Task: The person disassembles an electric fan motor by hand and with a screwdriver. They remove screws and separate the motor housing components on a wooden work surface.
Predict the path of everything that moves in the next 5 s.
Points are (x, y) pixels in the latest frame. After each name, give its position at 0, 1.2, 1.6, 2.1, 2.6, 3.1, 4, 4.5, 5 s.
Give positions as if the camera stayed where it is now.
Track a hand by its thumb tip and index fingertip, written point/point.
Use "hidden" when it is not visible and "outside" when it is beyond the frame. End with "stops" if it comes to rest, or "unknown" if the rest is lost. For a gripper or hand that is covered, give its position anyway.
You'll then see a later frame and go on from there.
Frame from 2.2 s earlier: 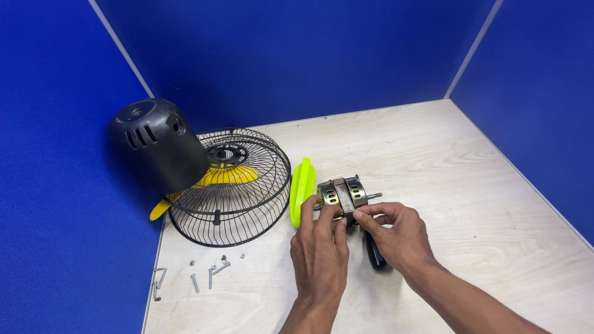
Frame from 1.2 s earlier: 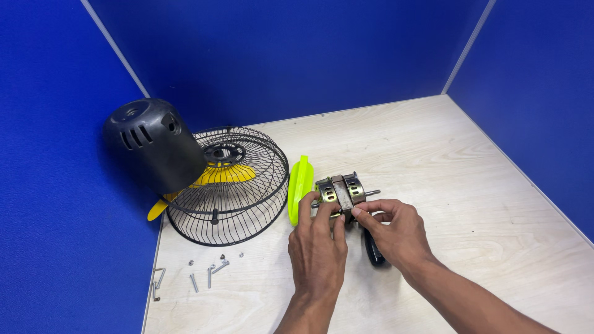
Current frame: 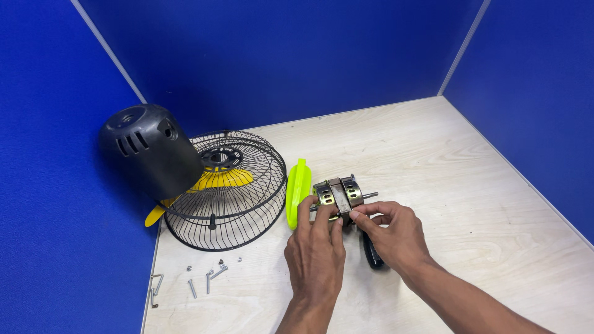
left hand: (339, 222)/(331, 211) (330, 212)/(314, 188) stops

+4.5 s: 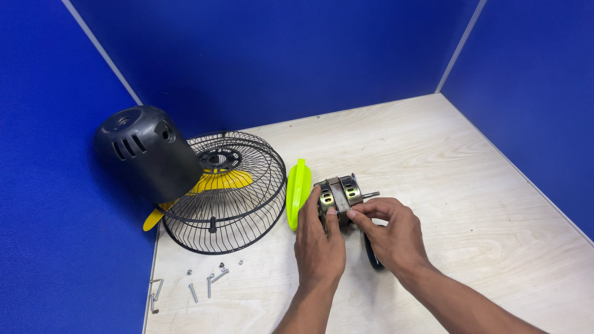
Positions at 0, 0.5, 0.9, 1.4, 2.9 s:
left hand: (331, 209)/(315, 188) (332, 213)/(316, 187) (332, 207)/(315, 187) (332, 212)/(316, 185) (336, 217)/(334, 209)

